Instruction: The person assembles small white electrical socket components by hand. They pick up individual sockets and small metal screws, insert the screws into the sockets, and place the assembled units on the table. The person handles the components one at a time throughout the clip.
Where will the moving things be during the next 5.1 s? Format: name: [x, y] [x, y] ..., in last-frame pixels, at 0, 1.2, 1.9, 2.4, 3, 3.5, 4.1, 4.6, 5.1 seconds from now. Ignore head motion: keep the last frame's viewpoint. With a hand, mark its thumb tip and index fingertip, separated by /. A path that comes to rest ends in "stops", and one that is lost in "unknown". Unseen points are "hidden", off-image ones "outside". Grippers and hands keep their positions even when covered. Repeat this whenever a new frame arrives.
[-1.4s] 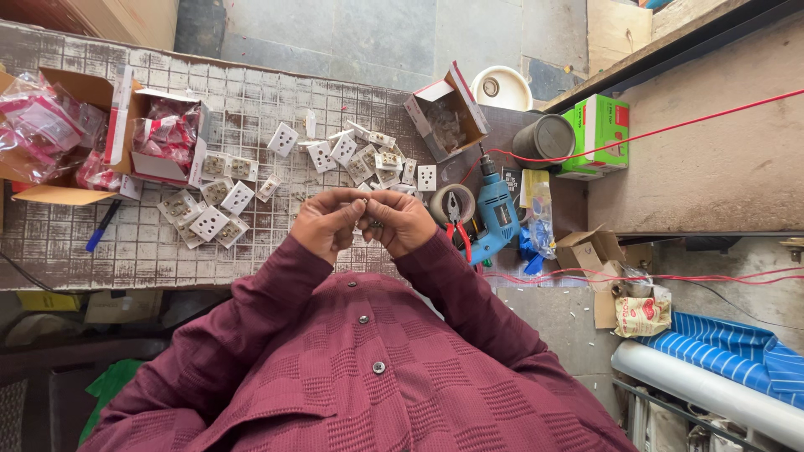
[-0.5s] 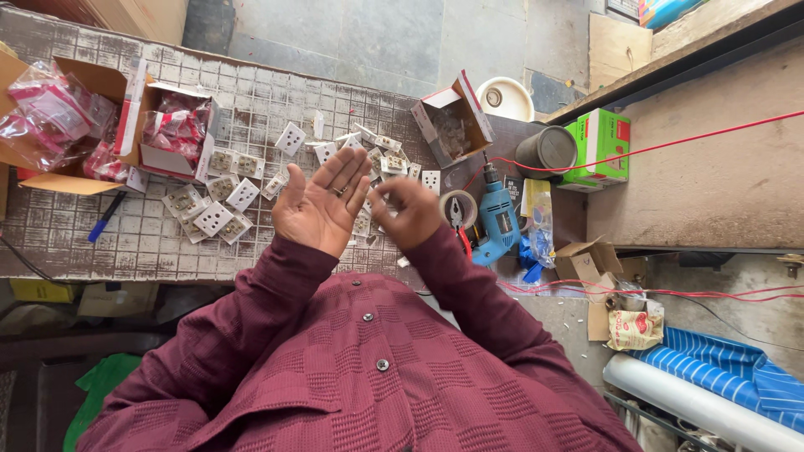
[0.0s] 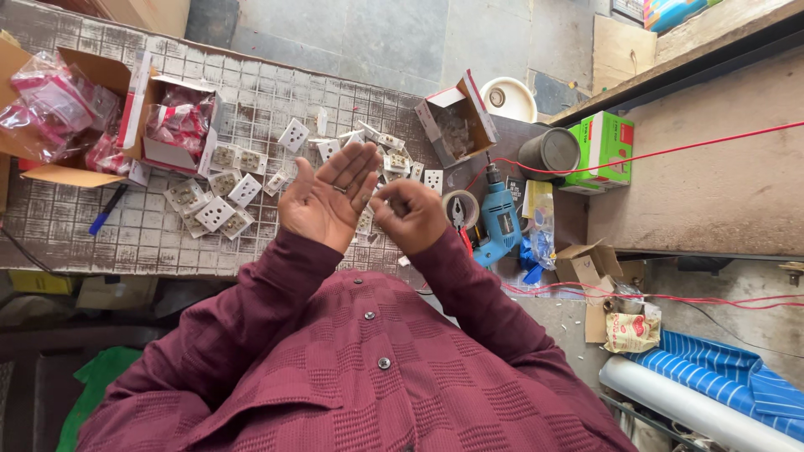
small metal screws: [339, 188] [348, 201] [352, 206] [339, 217] [320, 197] [329, 191] [332, 192] [360, 194] [358, 198]
left hand: [297, 156]/[357, 147] [335, 198]/[338, 196] [349, 207]/[350, 199] [327, 206]/[333, 213] [285, 159]/[340, 159] [297, 155]/[349, 153] [307, 164]/[345, 167] [350, 191]/[354, 185] [353, 201]/[356, 196]
right hand: [368, 218]/[371, 211] [363, 207]/[356, 200] [359, 202]/[352, 209] [342, 220]/[346, 219] [349, 215]/[350, 210] [350, 207]/[355, 202] [358, 204]/[360, 198] [371, 197]/[364, 182] [370, 197]/[361, 199]

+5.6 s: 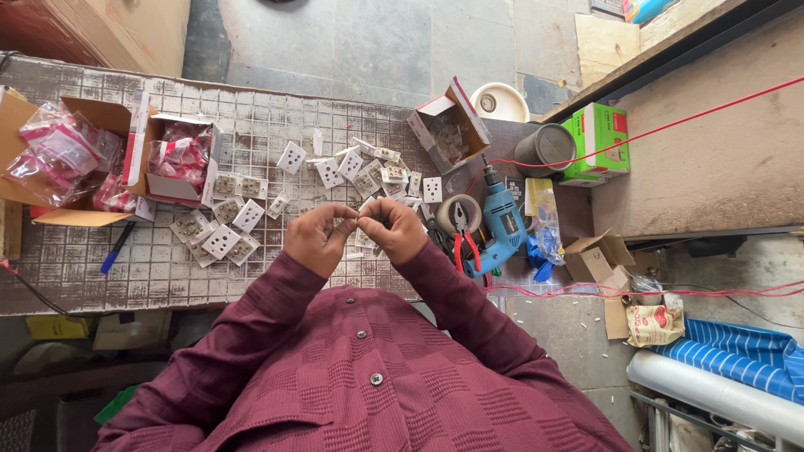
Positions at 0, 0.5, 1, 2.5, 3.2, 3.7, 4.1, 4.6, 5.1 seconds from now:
small metal screws: [357, 218] [347, 228] [331, 220] [372, 223] [356, 226] [350, 223] stops
left hand: [353, 221]/[352, 218] [329, 213]/[344, 238] [295, 190]/[340, 183] [365, 224]/[362, 215] [353, 225]/[350, 224] [343, 220]/[341, 222] [341, 221]/[336, 235] [340, 220]/[341, 224] [336, 200]/[336, 235]
right hand: [363, 221]/[361, 220] [354, 239]/[355, 232] [349, 234]/[350, 227] [382, 231]/[358, 194] [362, 227]/[361, 228] [355, 229]/[358, 222] stops

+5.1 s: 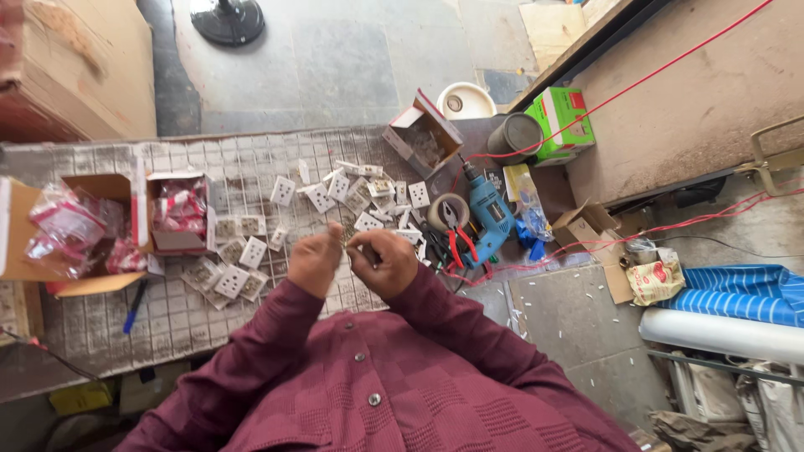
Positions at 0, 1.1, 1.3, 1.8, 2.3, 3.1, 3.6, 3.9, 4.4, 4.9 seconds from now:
small metal screws: [345, 245] [336, 234] [336, 235] [331, 242] [359, 227] [358, 230] [359, 233] [357, 240] [325, 232] [326, 237]
left hand: [330, 222]/[337, 255] [295, 211]/[338, 196] [298, 213]/[339, 199] [298, 218]/[328, 215] [355, 233]/[353, 217] [353, 234]/[356, 228] [355, 235]/[355, 236] [349, 236]/[352, 247] [280, 214]/[325, 200] [289, 215]/[329, 203]
right hand: [353, 251]/[355, 243] [357, 246]/[356, 242] [356, 246]/[356, 241] [356, 231]/[349, 221] [367, 220]/[357, 211] [367, 231]/[364, 231] [363, 241]/[364, 233] [361, 248]/[363, 244] [353, 248]/[353, 244] [351, 251]/[355, 247]

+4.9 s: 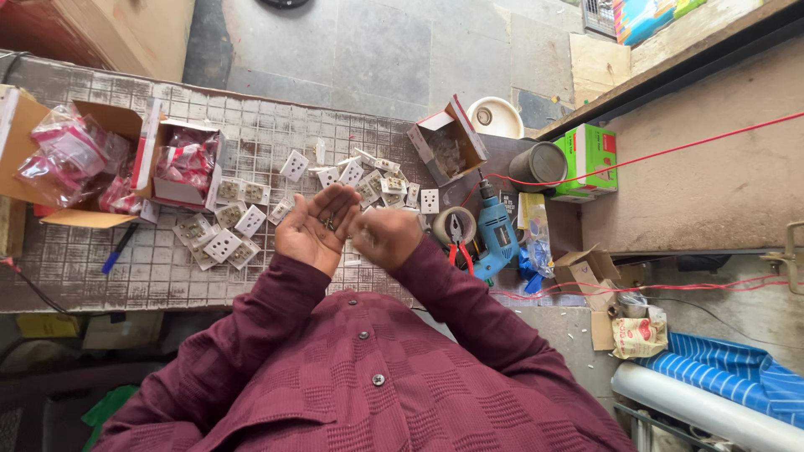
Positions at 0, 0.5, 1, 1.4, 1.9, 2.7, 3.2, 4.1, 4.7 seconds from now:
small metal screws: [327, 221] [329, 227] [359, 218] [362, 223] [365, 225] [360, 226] [361, 228] [352, 229] [328, 217]
left hand: [295, 191]/[337, 188] [304, 198]/[329, 206] [355, 225]/[355, 212] [356, 226]/[357, 218] [361, 231]/[365, 219] [357, 228]/[361, 224] [356, 229]/[360, 234] [337, 210]/[344, 241] [299, 193]/[336, 190]
right hand: [348, 241]/[353, 238] [341, 236]/[348, 230] [367, 219]/[363, 212] [367, 219]/[357, 216] [370, 224]/[360, 226] [361, 230]/[363, 224] [361, 233]/[364, 228] [359, 238]/[362, 232] [353, 236]/[354, 228]

